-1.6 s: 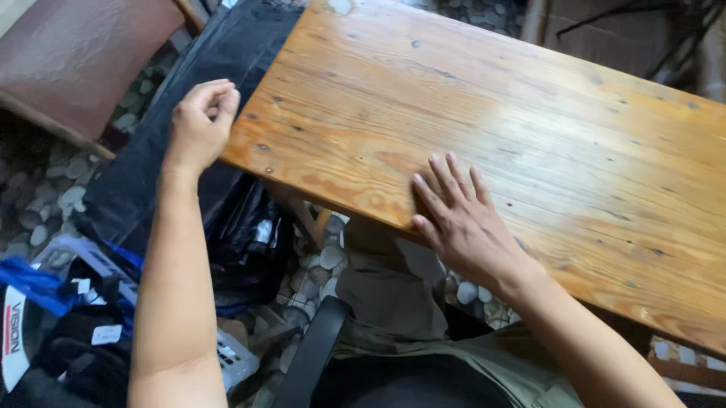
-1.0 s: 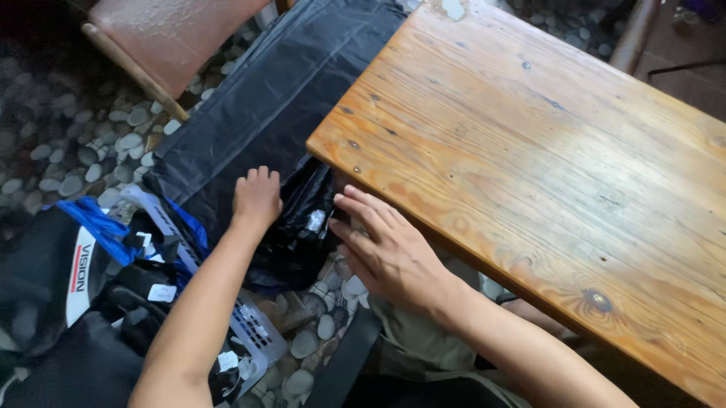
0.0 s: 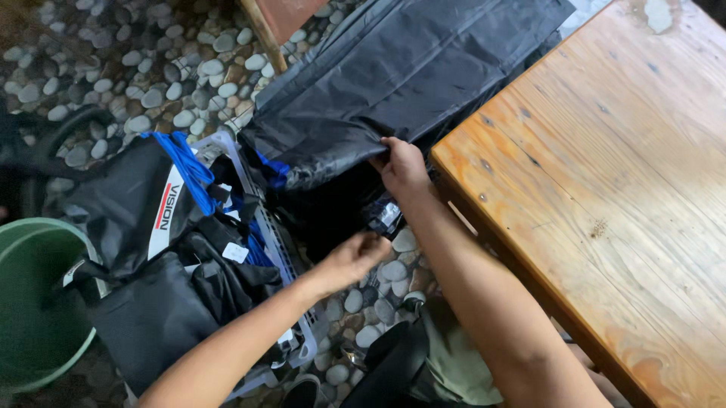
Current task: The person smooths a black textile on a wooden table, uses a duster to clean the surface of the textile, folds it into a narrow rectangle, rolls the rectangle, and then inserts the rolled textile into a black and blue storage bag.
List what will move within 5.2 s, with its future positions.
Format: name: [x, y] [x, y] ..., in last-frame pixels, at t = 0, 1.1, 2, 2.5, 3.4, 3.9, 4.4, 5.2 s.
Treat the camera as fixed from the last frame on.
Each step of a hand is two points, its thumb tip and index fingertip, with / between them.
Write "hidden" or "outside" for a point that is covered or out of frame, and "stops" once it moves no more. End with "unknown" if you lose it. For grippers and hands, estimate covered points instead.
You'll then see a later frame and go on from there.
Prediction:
black textile with blue trim: [397, 85] [276, 185] [630, 218] outside outside stops
left hand: [393, 251]/[382, 246] [68, 235]/[72, 228] [417, 65]/[400, 55] [697, 136]/[675, 57] [703, 159]/[693, 117] [705, 160]/[690, 115] [697, 153]/[680, 116] [716, 147]/[684, 109]
right hand: [379, 136]/[383, 141] [388, 154]/[390, 147] outside outside outside outside outside outside

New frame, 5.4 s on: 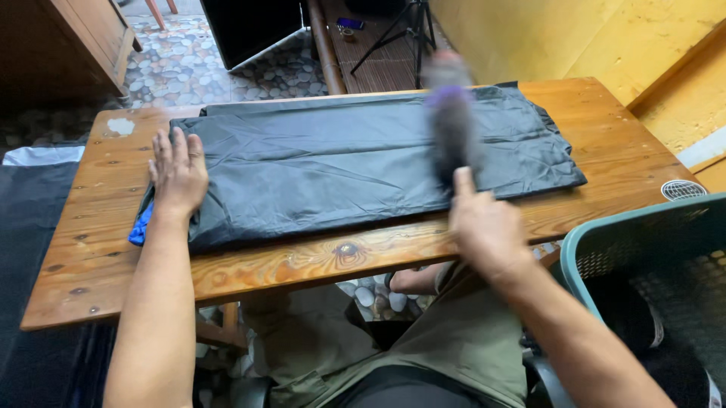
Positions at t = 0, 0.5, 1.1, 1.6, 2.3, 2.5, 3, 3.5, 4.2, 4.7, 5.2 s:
black textile with blue trim: [369, 159] [369, 159] [369, 159] [368, 158] [367, 158] [370, 160] [371, 166] [368, 159] [348, 61] [387, 162] [383, 162]
feather duster with green handle: [454, 145] [454, 140] [596, 112] [560, 89] [547, 115] [593, 117] [579, 84] [579, 84] [579, 84] [579, 84] [607, 102]
left hand: [196, 143]/[178, 134] [209, 153]/[181, 144] [214, 166]/[179, 151] [180, 167]/[161, 164] [185, 173]/[173, 169] [185, 168]/[169, 166] [198, 149]/[153, 150] [203, 131]/[197, 137] [124, 56]/[106, 32] [165, 242]/[217, 210] [219, 220]/[202, 190]
right hand: [462, 221]/[463, 180] [487, 208]/[474, 181] [611, 160]/[623, 150] [556, 154]/[573, 131] [565, 171]/[564, 147] [601, 168]/[615, 146] [546, 121]/[573, 106] [516, 113]/[520, 112] [570, 77]/[553, 49] [599, 161]/[581, 133] [612, 148]/[619, 150]

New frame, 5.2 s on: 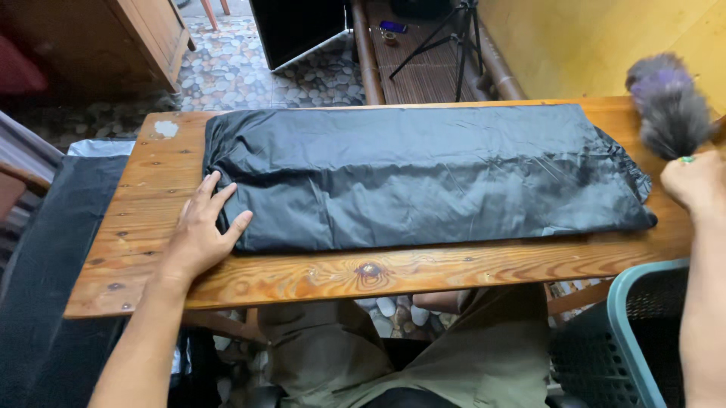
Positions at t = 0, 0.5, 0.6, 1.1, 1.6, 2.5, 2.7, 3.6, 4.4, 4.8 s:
black textile with blue trim: [417, 176] [417, 176] [417, 176] [417, 176] [417, 176] [417, 176] [417, 176] [416, 193] stops
feather duster with green handle: [674, 125] [285, 224] [271, 229] [423, 195] [447, 175] [663, 141] stops
left hand: [248, 224]/[235, 193] [246, 218]/[227, 189] [247, 217]/[228, 189] [246, 215]/[225, 186] [246, 219]/[228, 190] [193, 185]/[192, 185] [168, 152]/[192, 166] [224, 176]/[221, 176] [197, 198]/[215, 203] [157, 193]/[168, 154]
right hand: [677, 176]/[686, 178] [338, 304]/[323, 263] [336, 303]/[320, 263] [432, 268]/[437, 237] [481, 240]/[480, 223] [667, 180]/[696, 154] [615, 143]/[641, 136] [589, 170]/[589, 173] [626, 168]/[610, 160] [671, 160]/[639, 129]

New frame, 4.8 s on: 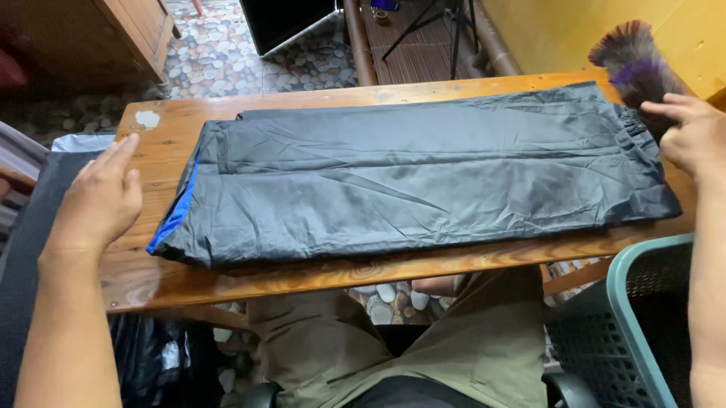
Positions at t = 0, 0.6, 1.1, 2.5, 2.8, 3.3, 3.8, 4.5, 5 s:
black textile with blue trim: [414, 176] [414, 176] [414, 176] [389, 147] [392, 150] [410, 161] stops
feather duster with green handle: [649, 88] [649, 88] [649, 88] [649, 88] [649, 88] [649, 88] [669, 101] [282, 207] [315, 209]
left hand: [137, 184]/[147, 143] [300, 174]/[282, 149] [245, 139]/[235, 97] [241, 109]/[229, 96] [234, 209]/[231, 188] [245, 221]/[224, 183] [245, 221]/[208, 178] [242, 224]/[203, 184] [243, 221]/[203, 184]
right hand: [671, 132]/[638, 101] [460, 161]/[463, 138] [539, 120]/[531, 82] [520, 90]/[524, 72] [560, 172]/[552, 153] [555, 186]/[544, 165] [684, 153]/[695, 160] [373, 272]/[369, 228] [370, 294]/[368, 247]

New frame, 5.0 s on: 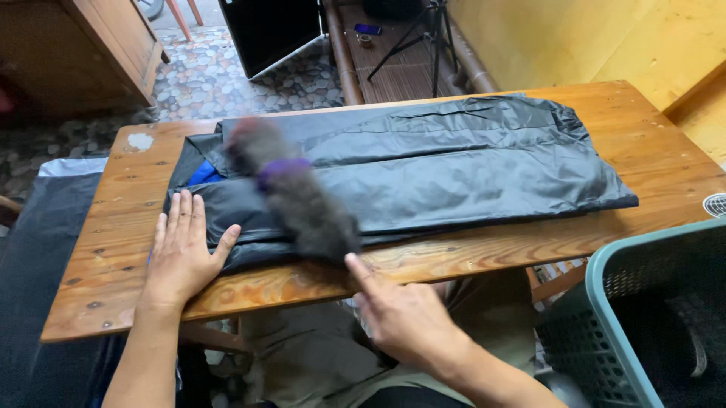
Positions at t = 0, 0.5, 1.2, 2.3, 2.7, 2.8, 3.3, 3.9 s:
black textile with blue trim: [399, 173] [399, 173] [399, 173] [395, 182] [383, 176] [384, 166] [389, 176] [385, 179]
feather duster with green handle: [312, 213] [585, 148] [328, 200] [548, 83] stops
left hand: [237, 237]/[197, 202] [240, 238]/[199, 205] [238, 239]/[200, 207] [193, 255]/[202, 215] [187, 171]/[176, 173] [191, 151]/[174, 152] [231, 163]/[211, 145] [222, 161]/[206, 173]
right hand: [364, 303]/[360, 258] [589, 208]/[598, 187] [400, 302]/[385, 232] [616, 224]/[590, 180] [612, 104]/[615, 108] [605, 82]/[620, 80] [503, 149]/[505, 133] [535, 137]/[547, 139]

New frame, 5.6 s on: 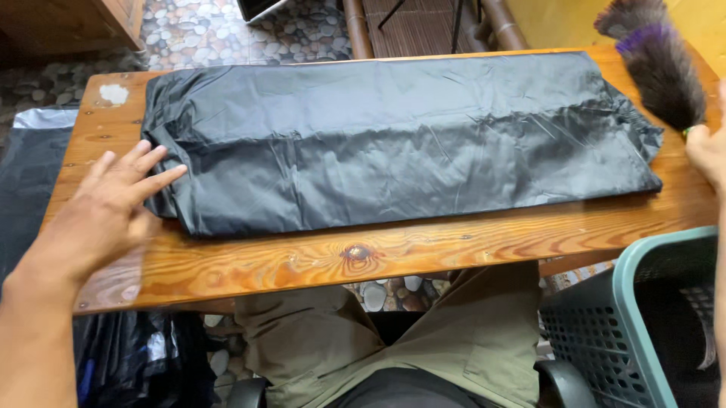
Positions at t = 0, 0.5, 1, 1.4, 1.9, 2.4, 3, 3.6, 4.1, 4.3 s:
black textile with blue trim: [391, 142] [391, 142] [395, 133] [405, 131] [466, 113] [381, 114] [391, 120] [378, 136] [386, 151] [386, 151]
feather duster with green handle: hidden [686, 89] [713, 99] outside [390, 185] [463, 228] [375, 223] [678, 234] [329, 186] [286, 198]
left hand: [152, 224]/[191, 173] [309, 220]/[310, 215] [329, 185]/[302, 176] [323, 94]/[298, 97] [251, 24]/[250, 4] [290, 7]/outside [303, 62]/[289, 52] [290, 165]/[299, 180] [260, 164]/[230, 135] [257, 173]/[236, 143]

